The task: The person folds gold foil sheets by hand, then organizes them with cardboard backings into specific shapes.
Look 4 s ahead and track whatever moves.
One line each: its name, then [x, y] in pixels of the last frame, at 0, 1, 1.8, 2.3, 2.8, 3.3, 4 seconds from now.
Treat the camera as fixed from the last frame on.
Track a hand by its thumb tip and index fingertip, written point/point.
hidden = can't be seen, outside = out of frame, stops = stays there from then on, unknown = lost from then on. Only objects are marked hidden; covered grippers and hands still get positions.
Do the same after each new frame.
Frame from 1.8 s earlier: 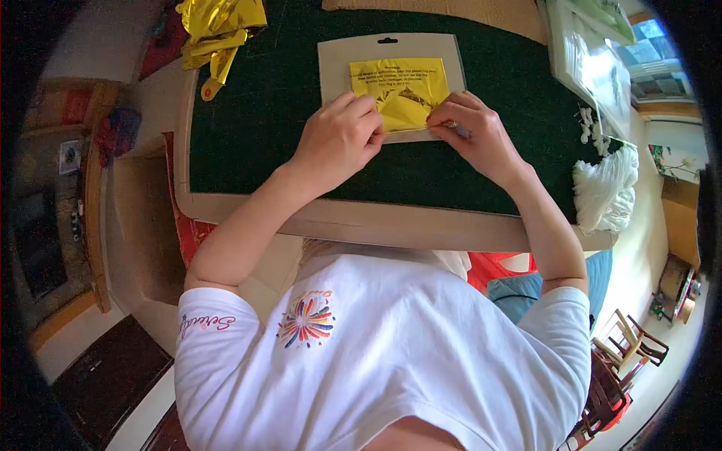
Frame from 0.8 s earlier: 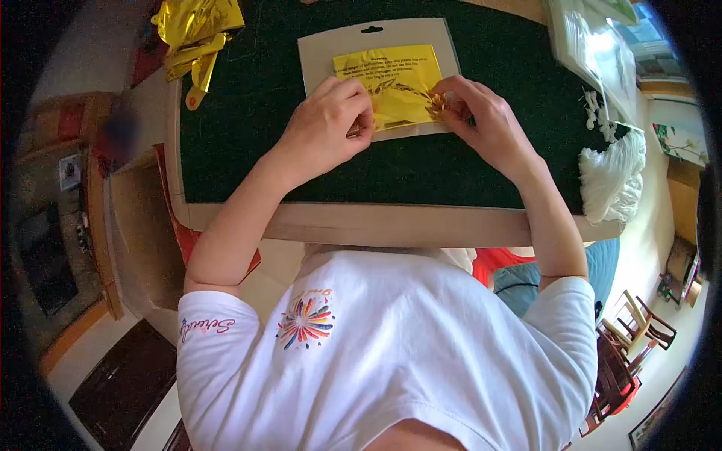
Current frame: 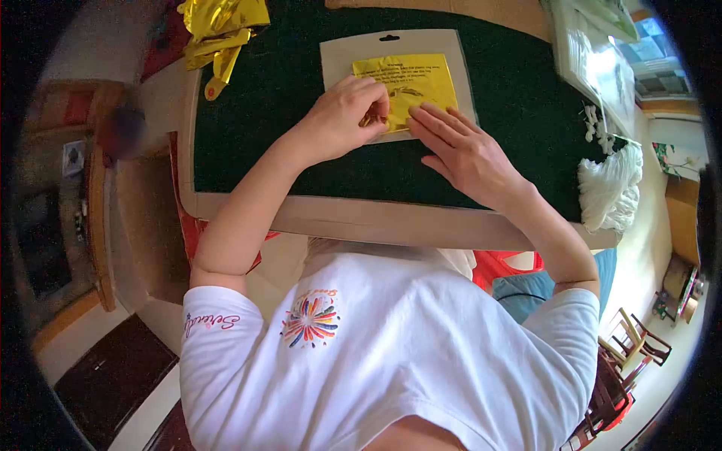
clear packet with folded gold foil and cardboard backing: [399, 83] [398, 84] [398, 84] [398, 84] [398, 84] [382, 90] [129, 162]
left hand: [382, 126]/[374, 112] [333, 130]/[323, 128] [347, 136]/[345, 130] [368, 143]/[376, 127] [417, 106]/[415, 63] [362, 56]/[357, 35] [81, 178]/[75, 156]
right hand: [430, 158]/[412, 122] [431, 159]/[404, 130] [431, 159]/[405, 129] [473, 111]/[458, 79] [432, 94]/[429, 56] [465, 57]/[481, 34] [385, 69]/[374, 48]

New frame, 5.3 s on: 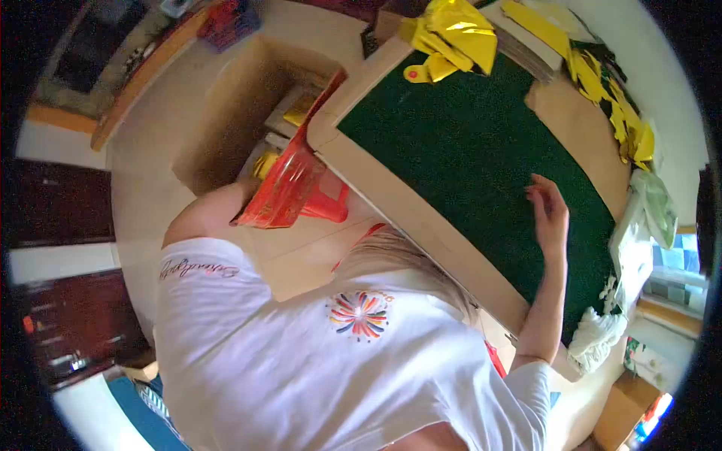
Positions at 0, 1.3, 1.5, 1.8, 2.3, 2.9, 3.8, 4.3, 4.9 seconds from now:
gold foil letter A balloon: [456, 39] [451, 38] [460, 35] [456, 28] [468, 38] [545, 40] [642, 167] [620, 184] [614, 181]
folded gold foil balloon: hidden hidden hidden hidden [437, 61] outside [487, 4] [502, 31] [519, 56]
left hand: [271, 182]/[270, 181] [439, 17]/[427, 17] [454, 18]/[442, 17] [504, 41]/[494, 39] [460, 10]/outside outside outside [473, 51]/[485, 19] [521, 32]/[531, 15]
right hand: [536, 192]/[534, 176] [552, 192]/[550, 181] [551, 192]/[548, 182] [545, 139]/[550, 121] [510, 31]/[511, 30] [585, 64]/[583, 61] [683, 220]/[685, 222] [662, 235]/[661, 230] [660, 234]/[659, 230]

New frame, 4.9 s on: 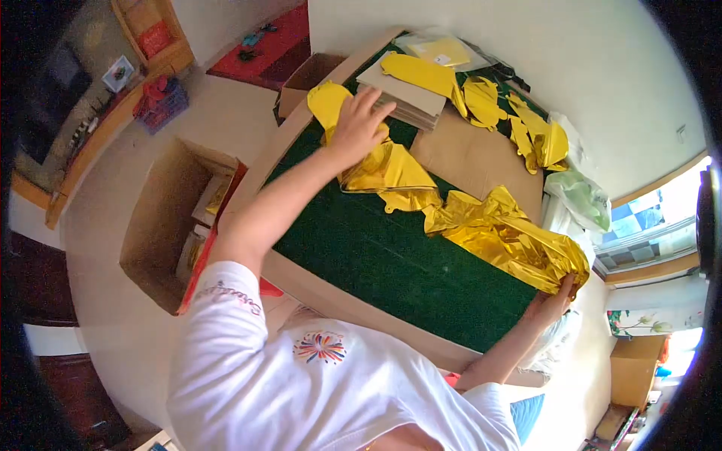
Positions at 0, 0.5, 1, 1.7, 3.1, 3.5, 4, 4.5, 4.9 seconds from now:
gold foil letter A balloon: [510, 239] [505, 235] [510, 239] [557, 252] [475, 198] [450, 201] [464, 205] [454, 210] [455, 215]
folded gold foil balloon: [378, 161] [365, 144] [365, 125] [323, 105] [343, 116] stops
left hand: [382, 127]/[389, 104] [360, 196]/[377, 165] [354, 144]/[354, 138] [300, 111]/[290, 103] [418, 176]/[425, 158] [395, 193]/[397, 170] [417, 198]/[428, 183] [383, 226]/[377, 195] [376, 227]/[379, 195]
right hand: [572, 276]/[574, 268] [573, 279]/[576, 270] [577, 284]/[579, 276] [646, 259]/[650, 243] [541, 162]/[538, 162] [498, 202]/[506, 184] [489, 240]/[495, 220] [490, 244]/[496, 225] [495, 246]/[499, 228]

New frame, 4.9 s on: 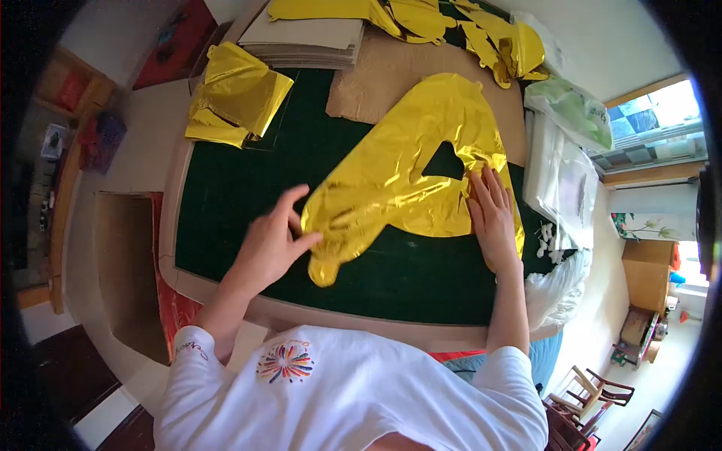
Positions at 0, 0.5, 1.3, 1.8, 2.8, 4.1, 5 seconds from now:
gold foil letter A balloon: [412, 175] [331, 203] stops
gold foil letter F balloon: [517, 47] [517, 47] [519, 45] [577, 1] [456, 99] [419, 176] [430, 178]
left hand: [308, 224]/[300, 181] [394, 209]/[408, 169] [419, 164]/[431, 131] [437, 124]/[436, 57] [314, 44]/[354, 8] [389, 162]/[374, 126] [427, 204]/[434, 175]
right hand: [476, 200]/[477, 175] [459, 215]/[454, 185] [513, 77]/[518, 68] unknown

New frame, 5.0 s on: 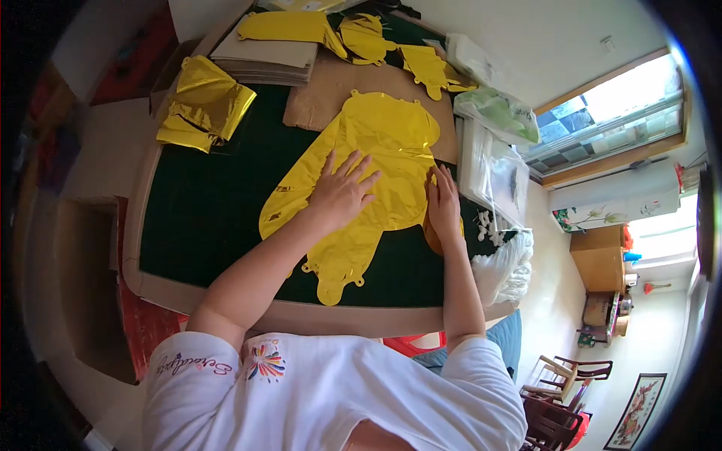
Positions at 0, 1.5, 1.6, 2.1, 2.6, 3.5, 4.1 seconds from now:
left hand: [373, 196]/[378, 172] [364, 183]/[363, 155] [366, 184]/[368, 156] [371, 194]/[374, 168] stops
right hand: [433, 183]/[436, 167] [399, 122]/[401, 102] [420, 132]/[422, 113] [425, 187]/[437, 164] stops

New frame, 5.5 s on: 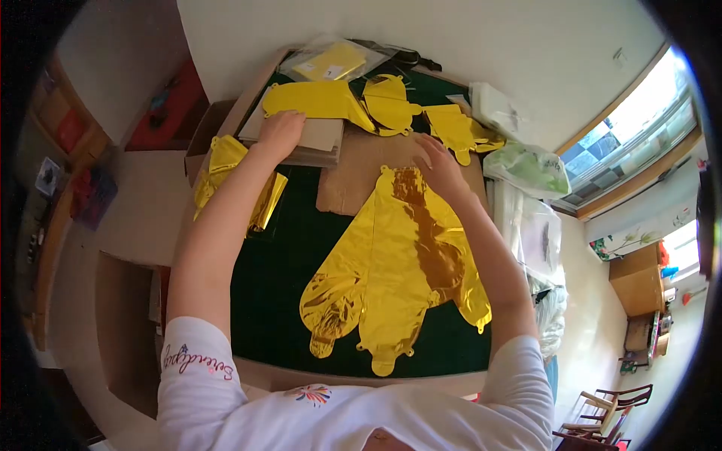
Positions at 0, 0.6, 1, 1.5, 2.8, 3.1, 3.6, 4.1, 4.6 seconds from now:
long gold foil balloon: [316, 99] [321, 102] [316, 110] [306, 113] [317, 112] [316, 113] stops
left hand: [299, 123]/[298, 121] [293, 113]/[293, 114] [321, 91]/[324, 84] [296, 94]/[291, 88] [303, 91]/[306, 87] [303, 89]/[306, 84] [294, 91]/[291, 76] [305, 97]/[307, 90] [293, 98]/[292, 96]
right hand: [417, 159]/[416, 139] [400, 124]/[401, 116] [326, 102]/[328, 91] [327, 100]/[331, 100] [325, 101]/[329, 102] [322, 102]/[327, 104] [320, 108]/[329, 106] [323, 110]/[331, 107] [312, 106]/[315, 106]

